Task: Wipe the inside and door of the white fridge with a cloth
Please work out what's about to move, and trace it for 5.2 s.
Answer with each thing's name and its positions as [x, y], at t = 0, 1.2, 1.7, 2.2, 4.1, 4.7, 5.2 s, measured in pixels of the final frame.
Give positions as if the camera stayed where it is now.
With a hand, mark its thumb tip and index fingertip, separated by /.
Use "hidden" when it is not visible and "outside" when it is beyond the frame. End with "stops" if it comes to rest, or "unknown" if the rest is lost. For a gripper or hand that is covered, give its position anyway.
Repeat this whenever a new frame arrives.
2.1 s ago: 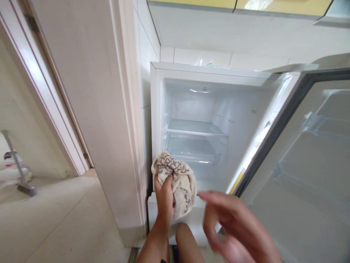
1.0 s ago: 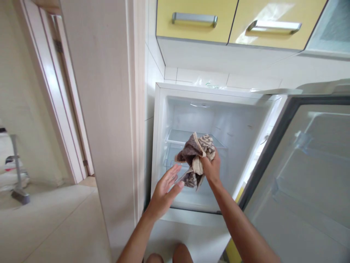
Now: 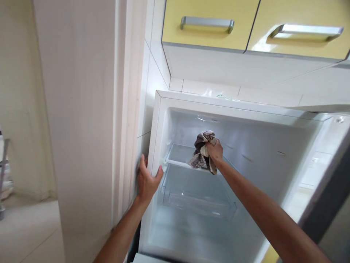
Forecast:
beige and brown patterned cloth: [203, 152] [175, 133] [183, 129] [208, 134] [177, 153] [183, 150] [222, 154]
left hand: [159, 166]/[144, 155] [158, 168]/[146, 166] [159, 168]/[146, 169] [158, 168]/[146, 169] [159, 168]/[147, 162] stops
right hand: [207, 142]/[209, 139] [175, 123]/[179, 118] [185, 126]/[180, 119] [213, 130]/[212, 122] [180, 143]/[181, 137] [175, 148]/[173, 143] [207, 152]/[210, 149]

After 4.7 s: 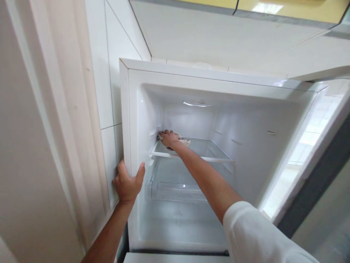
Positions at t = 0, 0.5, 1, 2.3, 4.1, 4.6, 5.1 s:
beige and brown patterned cloth: [172, 140] [212, 141] hidden [191, 130] [225, 138] [238, 146] [218, 143]
right hand: [162, 139]/[160, 134] [197, 141]/[200, 137] unknown

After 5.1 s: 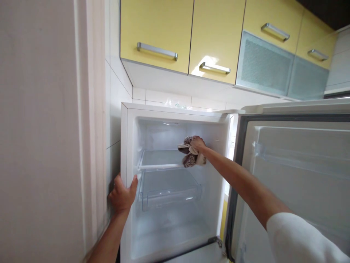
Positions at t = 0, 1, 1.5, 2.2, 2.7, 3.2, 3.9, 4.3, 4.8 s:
beige and brown patterned cloth: [191, 152] [183, 134] [161, 133] [146, 137] [148, 156] [197, 203] [207, 203] [202, 190] [197, 199]
left hand: [134, 176]/[120, 175] [135, 176]/[121, 177] [133, 179]/[119, 181] [134, 178]/[120, 179] [132, 178]/[121, 177] [134, 179]/[121, 177] outside/[182, 259] outside/[250, 236] [215, 257]/[181, 211]
right hand: [190, 139]/[192, 139] [191, 124]/[192, 125] [166, 123]/[166, 125] [150, 126]/[151, 125] [148, 137]/[151, 132] [197, 176]/[193, 170] [211, 177]/[213, 172] [212, 178]/[212, 169] [210, 203]/[214, 181]

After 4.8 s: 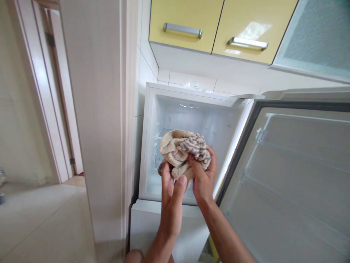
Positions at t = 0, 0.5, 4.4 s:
beige and brown patterned cloth: [183, 152] [165, 171] hidden
left hand: [182, 175]/[173, 158] [169, 164]/[159, 159] unknown
right hand: [191, 156]/[200, 146] [181, 205]/[187, 161] unknown

